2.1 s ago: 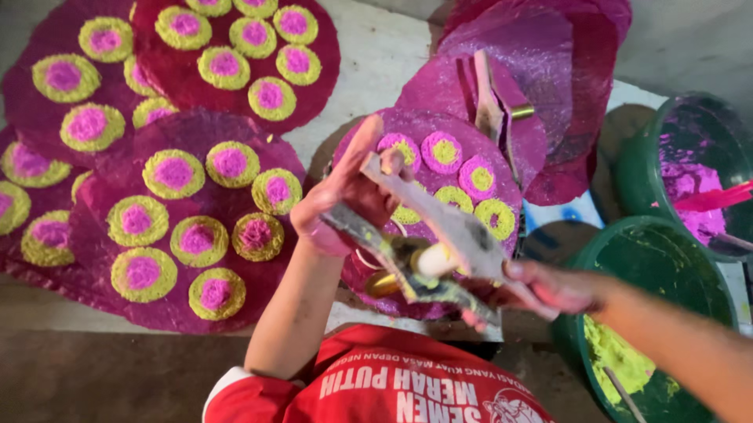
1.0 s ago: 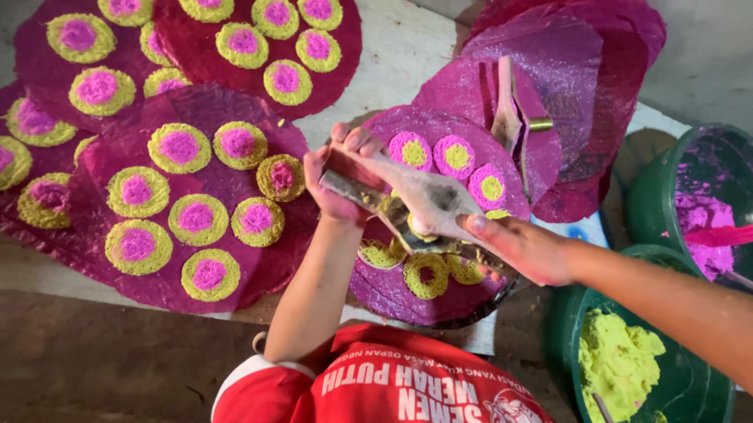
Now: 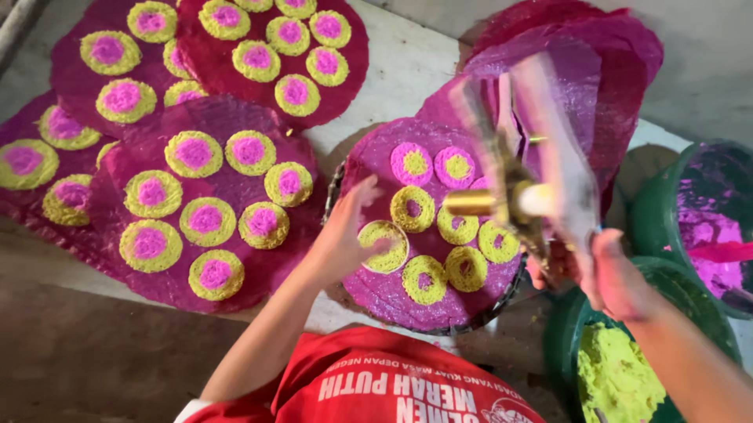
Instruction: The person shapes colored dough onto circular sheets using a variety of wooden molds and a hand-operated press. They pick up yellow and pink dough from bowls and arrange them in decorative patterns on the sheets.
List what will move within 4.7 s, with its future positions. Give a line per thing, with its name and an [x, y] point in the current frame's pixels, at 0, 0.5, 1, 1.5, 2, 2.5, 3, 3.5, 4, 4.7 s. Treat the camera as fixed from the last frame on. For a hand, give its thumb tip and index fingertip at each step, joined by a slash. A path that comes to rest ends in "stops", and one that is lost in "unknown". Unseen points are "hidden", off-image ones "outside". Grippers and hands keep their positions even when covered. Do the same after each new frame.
wooden hand press with brass nozzle for yellow dough: [532, 197] [604, 209] [586, 209] [414, 167] [395, 159] [381, 157] [511, 150] [619, 182] [588, 198] [588, 198]
wooden hand press with brass nozzle for pink dough: [509, 132] [509, 132] [509, 132] [509, 132] [509, 132] [509, 132] [509, 132] [509, 132] [524, 142] [414, 179]
thin pale ring mold: [382, 246] [378, 204] [382, 188] [370, 196] [370, 196] [370, 196] [370, 196] [409, 207] [328, 311] [334, 318]
left hand: [395, 244]/[372, 176] [383, 239]/[358, 163] [397, 212]/[369, 136] [294, 96]/[336, 111] [300, 110]/[322, 120] [282, 99]/[306, 113] [378, 165]/[375, 127] [398, 241]/[392, 164] [318, 315]/[323, 272] [346, 107]/[365, 101]
right hand: [622, 238]/[535, 230] [678, 267]/[554, 250] [651, 267]/[547, 255] [463, 172]/[447, 218] [439, 175]/[459, 208] [420, 177]/[434, 205] [559, 180]/[525, 205] [585, 196]/[607, 217] [523, 172]/[541, 170] [477, 189]/[460, 214]

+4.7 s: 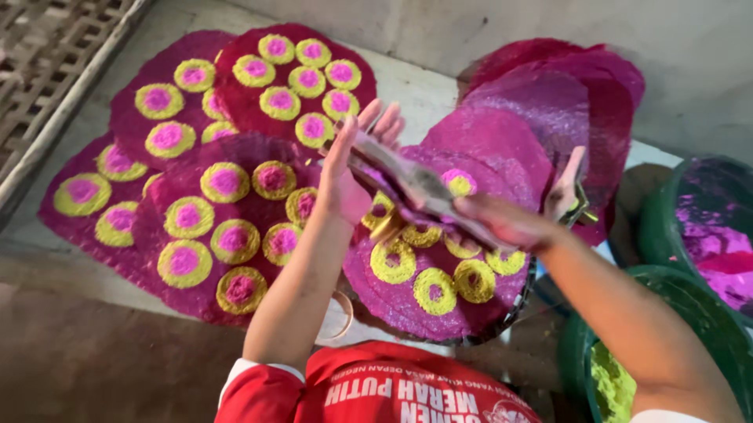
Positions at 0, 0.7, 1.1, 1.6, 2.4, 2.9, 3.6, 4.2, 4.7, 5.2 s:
wooden hand press with brass nozzle for pink dough: [412, 194] [405, 191] [419, 190] [431, 230] [422, 224] [463, 220] [460, 378] [398, 293] [443, 321] [448, 327]
left hand: [348, 127]/[364, 125] [347, 125]/[349, 148] [363, 117]/[366, 139] [377, 147]/[379, 171] [374, 159]/[380, 176] [399, 267]/[404, 235] [440, 373]/[446, 370] [356, 296]/[371, 289] [413, 351]/[438, 330] [417, 366]/[440, 344]
right hand: [468, 197]/[456, 224] [436, 198]/[445, 229] [457, 199]/[453, 229] [472, 229]/[469, 271] [461, 237]/[455, 252] [506, 244]/[479, 277] outside/[538, 376] outside/[544, 414] [562, 364]/[585, 339] [599, 402]/[532, 389]

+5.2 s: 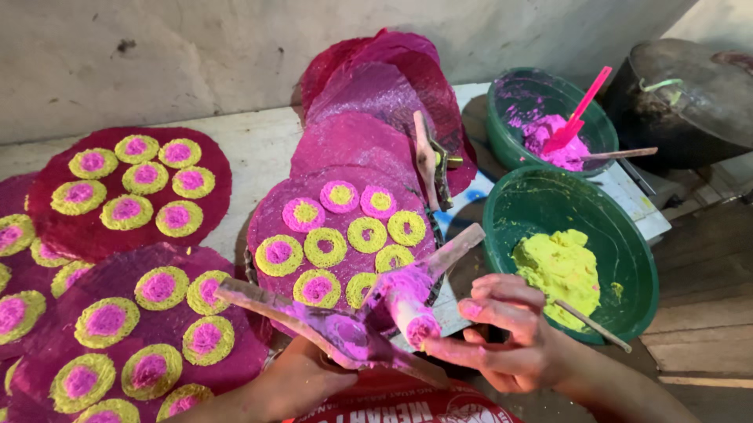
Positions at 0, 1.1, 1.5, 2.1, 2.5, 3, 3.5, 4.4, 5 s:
wooden hand press with brass nozzle for pink dough: [371, 320] [283, 292] [331, 341] [324, 337] [313, 320] [370, 305] [377, 297] [365, 298] [360, 301]
thin bamboo skewer: hidden hidden hidden [504, 307] [496, 282] [476, 299] [448, 326] [445, 318] [443, 311]
left hand: [355, 378]/[366, 343] [306, 338]/[290, 299] [328, 341]/[314, 324] [322, 338]/[309, 322] [334, 329]/[312, 305] [365, 308]/[352, 296] [372, 292]/[363, 279] [369, 296]/[358, 287] [365, 299]/[351, 290]
right hand: [477, 312]/[423, 342] [468, 291]/[461, 278] [448, 255]/[454, 253] [494, 315]/[482, 323] [507, 286]/[495, 273] [491, 302]/[476, 297] [429, 322]/[412, 310] [418, 313]/[411, 308] [414, 314]/[407, 307]

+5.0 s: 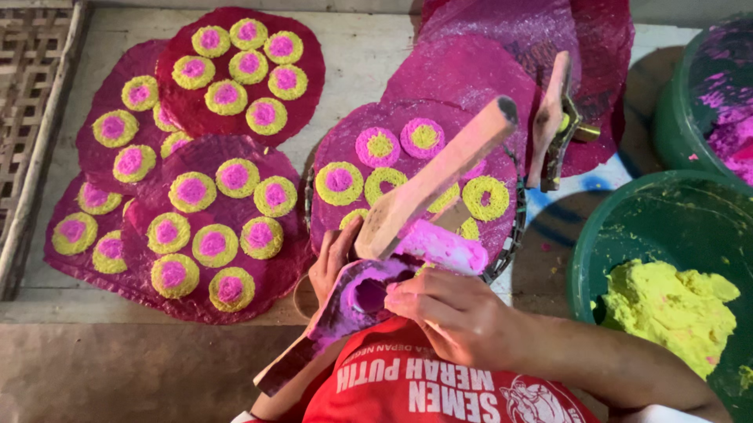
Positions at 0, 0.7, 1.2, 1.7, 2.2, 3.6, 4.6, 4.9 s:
wooden hand press with brass nozzle for pink dough: [374, 264] [375, 264] [369, 258] [363, 227] [384, 218] [468, 236] [538, 232] [582, 227]
thin bamboo skewer: [433, 328] [429, 336] [428, 311] [498, 227] [512, 238] hidden hidden hidden
green bowl of yellow dough: [671, 294] [671, 294] [671, 294] [671, 294] [671, 294] [671, 294] [664, 303] [689, 287]
left hand: [381, 264]/[369, 250] [381, 262]/[368, 252] [385, 258]/[361, 235] [371, 265]/[376, 237] [400, 265]/[398, 240] [474, 286]/[492, 250] [542, 276]/[542, 242] [598, 272]/[581, 235]
right hand: [402, 313]/[392, 304] [403, 312]/[389, 304] [422, 316]/[413, 311] [541, 217]/[532, 206] [541, 240]/[539, 233] outside outside outside

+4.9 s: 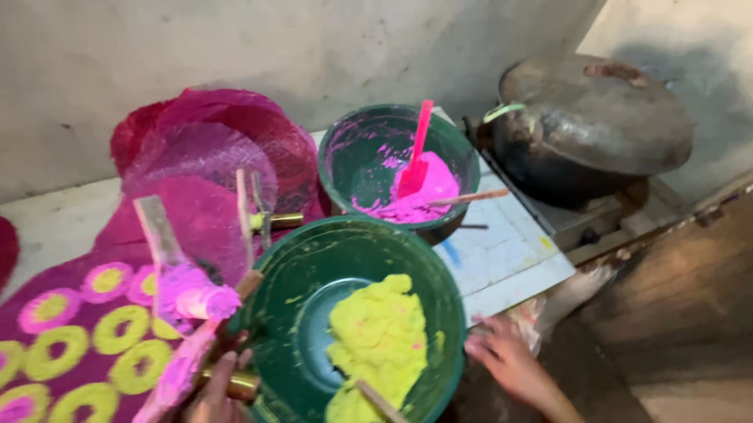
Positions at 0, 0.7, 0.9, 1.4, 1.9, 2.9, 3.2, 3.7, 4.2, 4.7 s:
wooden hand press with brass nozzle for pink dough: [200, 323] [307, 212] [334, 169] [340, 163] [359, 158] [243, 305] [167, 334] [8, 386] outside outside
wooden spatula stick for pink dough: [467, 197] [445, 198] [452, 202] [443, 226] [470, 175] [367, 262] [297, 350] [150, 402] [106, 411] [68, 368]
left hand: [231, 356]/[215, 328] [333, 239]/[323, 228] [355, 192]/[353, 197] [360, 179]/[362, 186] [376, 170]/[360, 153] [284, 304]/[267, 281] [208, 329]/[146, 311] [46, 400]/outside outside outside
right hand: [473, 344]/[472, 329] [449, 199]/[444, 197] [455, 203]/[449, 203] [457, 216]/[434, 217] [501, 167]/[478, 162] [419, 286]/[399, 262] [334, 375]/[299, 355] outside outside outside

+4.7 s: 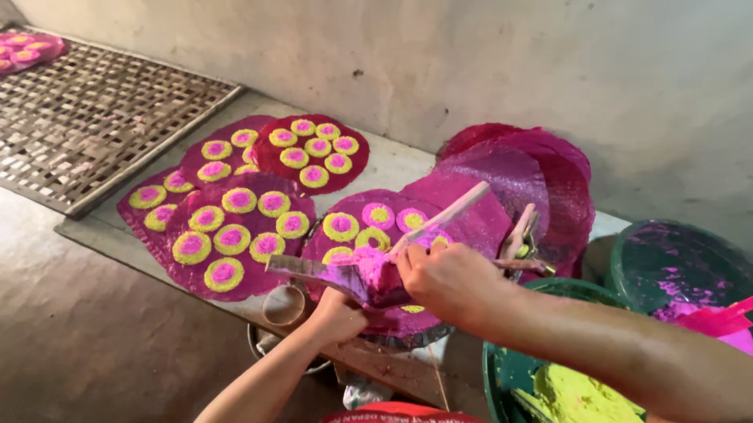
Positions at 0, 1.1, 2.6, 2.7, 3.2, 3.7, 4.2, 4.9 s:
wooden hand press with brass nozzle for pink dough: [367, 270] [336, 226] [369, 179] [351, 175] [401, 235] [334, 257] [306, 219] [337, 246]
wooden spatula stick for pink dough: [453, 268] [440, 275] [446, 291] [549, 288] outside stops
left hand: [390, 311]/[381, 283] [346, 236]/[344, 213] [374, 194]/[369, 165] [349, 213]/[345, 204] [401, 283]/[420, 275] [349, 304]/[358, 277] [301, 259]/[319, 221] [270, 189]/[282, 195]
right hand: [426, 274]/[419, 259] [414, 268]/[405, 248] [461, 295]/[461, 279] [563, 316]/[559, 291] [573, 278]/[591, 233] [379, 266]/[388, 211] [335, 239]/[331, 229] [384, 265]/[378, 295]

